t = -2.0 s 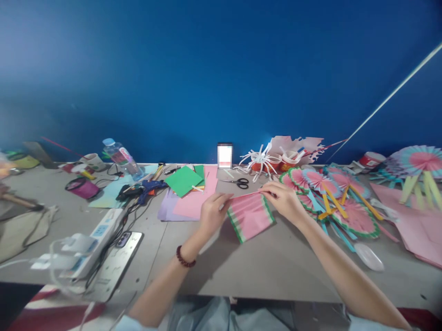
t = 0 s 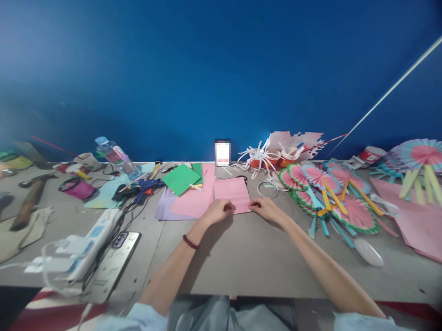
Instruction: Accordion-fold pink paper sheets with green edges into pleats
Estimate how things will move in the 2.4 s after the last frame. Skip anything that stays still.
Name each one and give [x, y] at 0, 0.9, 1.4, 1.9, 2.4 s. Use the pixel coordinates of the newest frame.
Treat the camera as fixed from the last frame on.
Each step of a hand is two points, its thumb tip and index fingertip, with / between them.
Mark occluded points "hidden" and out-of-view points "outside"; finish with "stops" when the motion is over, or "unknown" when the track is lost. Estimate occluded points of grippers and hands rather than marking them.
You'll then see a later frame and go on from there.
right hand: [251, 207]/[248, 209] [250, 208]/[249, 209] [251, 208]/[250, 209] [254, 220]/[245, 216] [251, 222]/[246, 215]

